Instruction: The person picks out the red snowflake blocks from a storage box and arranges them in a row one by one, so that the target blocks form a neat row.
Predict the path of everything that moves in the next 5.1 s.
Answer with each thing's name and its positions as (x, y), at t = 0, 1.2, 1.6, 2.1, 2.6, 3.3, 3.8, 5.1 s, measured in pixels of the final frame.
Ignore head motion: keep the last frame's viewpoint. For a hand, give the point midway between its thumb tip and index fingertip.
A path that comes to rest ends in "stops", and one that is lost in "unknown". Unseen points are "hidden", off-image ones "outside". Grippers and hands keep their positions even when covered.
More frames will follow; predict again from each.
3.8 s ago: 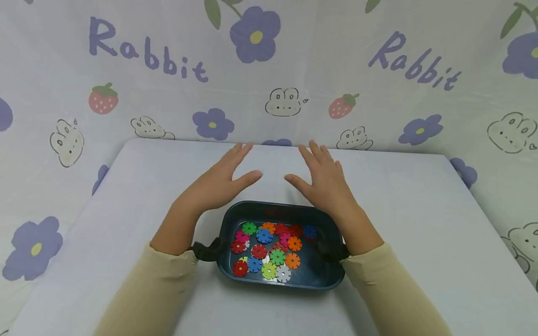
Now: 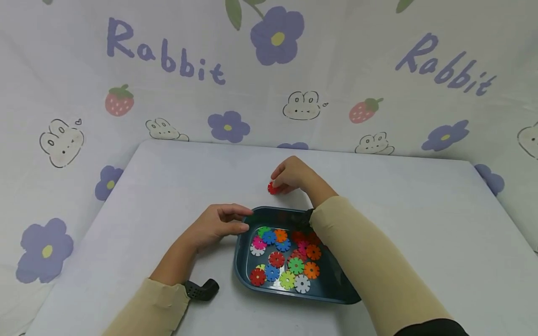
red snowflake block: (277, 259) (277, 259) (275, 259) (273, 256) (263, 242) (281, 170) (289, 183) (287, 190)
right hand: (276, 181) (271, 220) (272, 246) (276, 252) (268, 236) (283, 170) (289, 181) (289, 184)

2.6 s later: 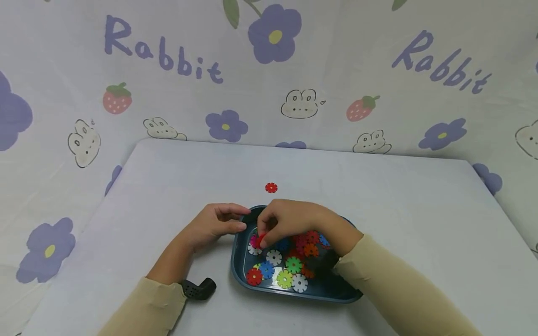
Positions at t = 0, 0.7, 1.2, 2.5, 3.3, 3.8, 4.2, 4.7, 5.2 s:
red snowflake block: (262, 241) (280, 169) (288, 182) (286, 189) stops
right hand: (267, 235) (281, 169) (288, 180) (287, 183) (267, 217) (258, 265) (259, 270) (264, 270) (261, 262)

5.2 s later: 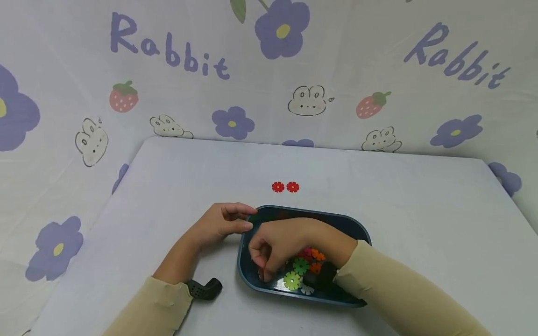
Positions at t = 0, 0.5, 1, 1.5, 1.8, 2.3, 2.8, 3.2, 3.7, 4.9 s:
red snowflake block: (262, 273) (276, 205) (300, 174) (306, 191) stops
red snowflake block: (303, 236) (303, 236) (303, 236) (303, 236) (303, 236) (303, 236) (303, 236) (302, 237) (298, 240) (296, 192)
right hand: (269, 263) (276, 208) (298, 173) (303, 183) (304, 181) (306, 171) (296, 213) (301, 232) (300, 241) (294, 191)

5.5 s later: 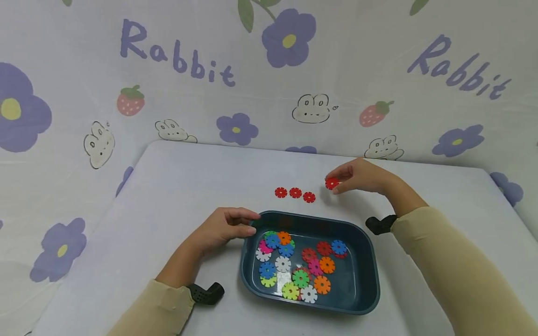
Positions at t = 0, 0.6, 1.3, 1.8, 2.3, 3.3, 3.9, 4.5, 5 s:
red snowflake block: (332, 184) (323, 196) stops
red snowflake block: (308, 255) (308, 255) (308, 255) (308, 255) (308, 255) (303, 259) (295, 240) (299, 243) (320, 213)
right hand: (328, 184) (319, 193) (326, 186) (315, 211) (310, 243) (309, 253) (299, 243) (294, 233) (317, 209)

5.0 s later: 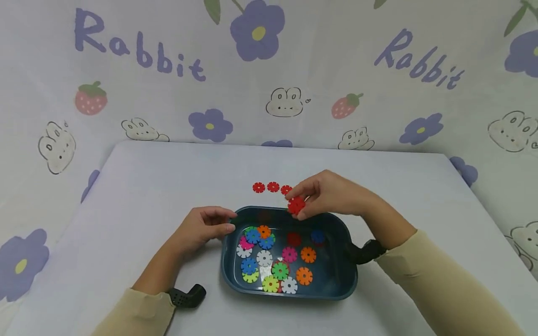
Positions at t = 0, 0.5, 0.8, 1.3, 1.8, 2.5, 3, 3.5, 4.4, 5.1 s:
red snowflake block: (297, 206) (324, 175) (315, 184) (311, 189) stops
red snowflake block: (294, 239) (294, 239) (294, 239) (294, 239) (294, 239) (294, 239) (287, 237) (287, 243) (302, 209) (323, 173)
right hand: (295, 203) (320, 175) (311, 184) (307, 188) (326, 175) (293, 230) (291, 238) (293, 242) (305, 205) (322, 169)

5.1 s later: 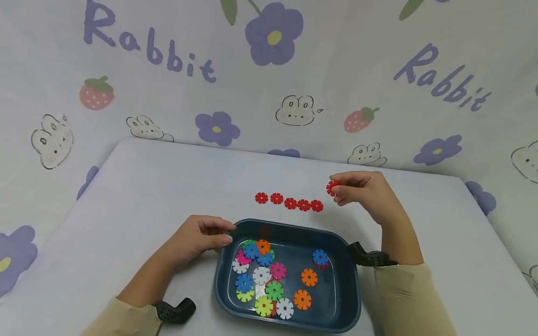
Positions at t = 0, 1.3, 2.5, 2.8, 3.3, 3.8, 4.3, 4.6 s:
red snowflake block: (333, 189) (331, 206) stops
red snowflake block: (321, 265) (321, 265) (321, 265) (311, 264) (294, 262) (277, 260) (269, 265) (268, 263)
right hand: (331, 183) (329, 204) (310, 212) (299, 241) (306, 255) (280, 263) (275, 261) (274, 262)

